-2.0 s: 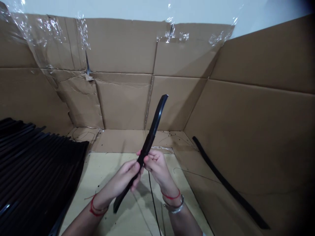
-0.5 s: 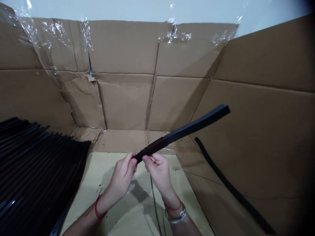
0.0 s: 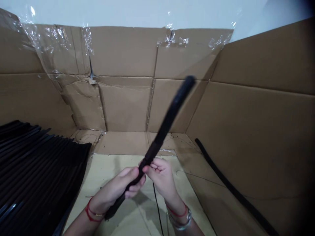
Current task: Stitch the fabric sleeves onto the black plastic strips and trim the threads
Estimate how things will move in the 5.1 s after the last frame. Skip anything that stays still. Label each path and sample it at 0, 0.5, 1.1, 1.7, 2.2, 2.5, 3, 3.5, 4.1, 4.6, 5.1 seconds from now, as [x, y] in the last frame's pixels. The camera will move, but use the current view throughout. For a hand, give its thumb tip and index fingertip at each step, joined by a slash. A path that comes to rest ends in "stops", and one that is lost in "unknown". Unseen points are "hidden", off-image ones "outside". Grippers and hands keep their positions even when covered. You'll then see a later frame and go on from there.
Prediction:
curved black plastic strip with dark sleeve: [148, 160] [142, 159] [145, 156] [144, 157] [145, 154] [145, 153] [144, 157] [148, 164] [156, 162] [140, 161] [136, 158]
thin black cord: [157, 206] [155, 203] [158, 202] [156, 204] [160, 207] [159, 205] [164, 209] [162, 207] [166, 213] [156, 210] [156, 213]
left hand: [140, 165]/[144, 178] [138, 161]/[141, 171] [141, 160]/[141, 169] [139, 162]/[139, 176] [139, 161]/[138, 169] [138, 162]/[140, 168] [137, 164]/[141, 179] [136, 163]/[139, 185] [145, 169]/[150, 182] [136, 164]/[136, 182] [131, 161]/[129, 183]
right hand: [140, 165]/[138, 167] [140, 164]/[138, 165] [143, 164]/[138, 159] [141, 163]/[137, 163] [146, 158]/[142, 157] [143, 162]/[138, 160] [142, 168]/[140, 174] [143, 169]/[139, 174] [161, 156]/[156, 160] [136, 166]/[137, 175] [136, 167]/[132, 169]

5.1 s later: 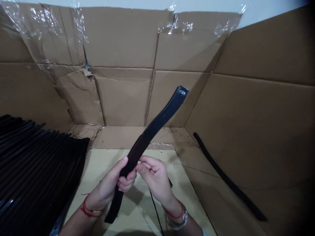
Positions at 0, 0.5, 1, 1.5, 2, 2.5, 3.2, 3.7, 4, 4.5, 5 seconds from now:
curved black plastic strip with dark sleeve: [135, 153] [140, 150] [143, 153] [145, 150] [142, 151] [139, 154] [147, 144] [148, 151] [147, 152] [144, 151] [146, 146]
thin black cord: [156, 208] [161, 207] [159, 197] [161, 204] [156, 198] [156, 200] [161, 200] [160, 199] [163, 205] [158, 200] [158, 200]
left hand: [130, 157]/[128, 178] [132, 152]/[138, 173] [138, 155]/[141, 171] [137, 158]/[137, 169] [139, 153]/[142, 169] [137, 155]/[139, 171] [141, 154]/[143, 163] [143, 160]/[143, 172] [141, 162]/[142, 171] [139, 159]/[142, 171] [138, 157]/[139, 167]
right hand: [135, 163]/[131, 165] [140, 155]/[140, 169] [141, 155]/[139, 159] [143, 154]/[140, 153] [139, 152]/[136, 152] [142, 153]/[137, 152] [144, 146]/[142, 144] [146, 151]/[140, 150] [145, 153]/[143, 160] [140, 156]/[138, 160] [144, 153]/[140, 151]

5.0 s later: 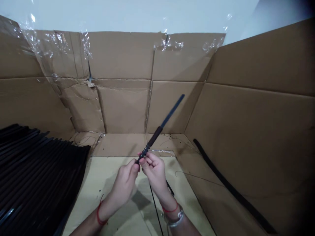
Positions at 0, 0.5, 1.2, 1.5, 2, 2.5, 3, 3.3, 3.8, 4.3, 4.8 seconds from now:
curved black plastic strip with dark sleeve: [144, 153] [146, 156] [136, 156] [141, 158] [144, 162] [139, 158] [150, 155] [150, 165] [146, 157] [145, 164] [143, 157]
thin black cord: [156, 206] [162, 211] [152, 205] [160, 216] [157, 209] [159, 218] [168, 211] [160, 206] [163, 206] [163, 207] [160, 205]
left hand: [136, 164]/[138, 175] [135, 164]/[140, 177] [131, 163]/[135, 176] [139, 174]/[138, 176] [135, 162]/[140, 179] [131, 164]/[133, 187] [141, 166]/[143, 181] [137, 170]/[140, 197] [136, 163]/[139, 179] [144, 172]/[145, 184] [137, 165]/[139, 178]
right hand: [142, 159]/[139, 158] [140, 163]/[137, 162] [137, 165]/[134, 167] [138, 165]/[135, 165] [137, 170]/[133, 170] [138, 163]/[141, 173] [152, 154]/[150, 159] [153, 166]/[141, 159] [148, 157]/[142, 158] [144, 161]/[142, 170] [144, 159]/[142, 163]

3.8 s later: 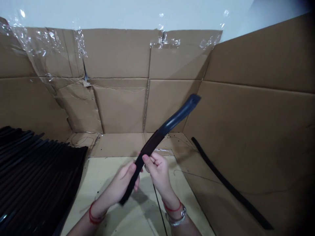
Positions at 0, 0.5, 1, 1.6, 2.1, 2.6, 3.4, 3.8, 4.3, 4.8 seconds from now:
curved black plastic strip with dark sleeve: [143, 157] [142, 164] [140, 158] [139, 159] [139, 154] [141, 162] [138, 163] [142, 159] [148, 165] [134, 163]
thin black cord: [159, 208] [159, 208] [156, 206] [152, 202] [156, 210] [155, 210] [154, 209] [156, 209] [159, 212] [151, 213]
left hand: [133, 163]/[136, 180] [140, 173]/[142, 185] [134, 166]/[136, 179] [135, 167]/[137, 181] [133, 167]/[137, 174] [131, 165]/[139, 177] [130, 172]/[138, 182] [132, 161]/[140, 178] [139, 170]/[145, 185] [128, 162]/[131, 178]
right hand: [144, 157]/[139, 158] [140, 162]/[139, 170] [140, 160]/[139, 164] [137, 161]/[135, 166] [138, 162]/[134, 161] [135, 169]/[131, 165] [133, 176]/[129, 168] [134, 163]/[135, 167] [150, 154]/[148, 161] [126, 169]/[129, 173]

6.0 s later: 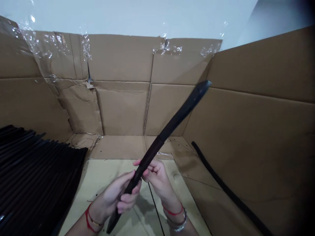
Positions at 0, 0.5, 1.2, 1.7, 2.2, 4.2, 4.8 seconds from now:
curved black plastic strip with dark sleeve: [143, 166] [141, 157] [141, 160] [142, 159] [140, 169] [80, 141] [126, 154]
thin black cord: [156, 206] [159, 213] [160, 209] [162, 215] [160, 210] [116, 206] [149, 220]
left hand: [134, 166]/[137, 187] [134, 168]/[134, 182] [136, 167]/[136, 179] [134, 167]/[137, 181] [134, 169]/[136, 187] [79, 143]/[86, 155] [127, 157]/[125, 169]
right hand: [141, 168]/[134, 165] [142, 163]/[136, 169] [143, 161]/[137, 162] [142, 159]/[140, 168] [137, 168]/[134, 172] unknown

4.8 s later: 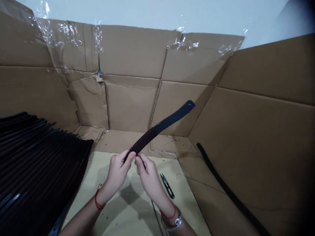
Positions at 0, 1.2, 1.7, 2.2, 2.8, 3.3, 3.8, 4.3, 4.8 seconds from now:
curved black plastic strip with dark sleeve: [134, 150] [142, 161] [140, 157] [144, 160] [142, 153] [148, 154] [146, 158] [146, 152] [147, 159]
thin black cord: [156, 215] [168, 209] [167, 203] [164, 204] [161, 204] [165, 207] [166, 204] [163, 201] [168, 203]
left hand: [135, 152]/[132, 164] [135, 159]/[142, 180] [137, 159]/[139, 176] [137, 155]/[140, 180] [139, 157]/[140, 172] [142, 160]/[144, 173] [142, 163]/[146, 176] [142, 160]/[145, 173] [140, 156]/[145, 176]
right hand: [134, 155]/[132, 163] [145, 163]/[140, 171] [146, 158]/[142, 165] [147, 163]/[136, 161] [145, 158]/[140, 164] [146, 156]/[147, 168] [145, 160]/[143, 165] [146, 154]/[142, 154] [146, 166]/[140, 162]

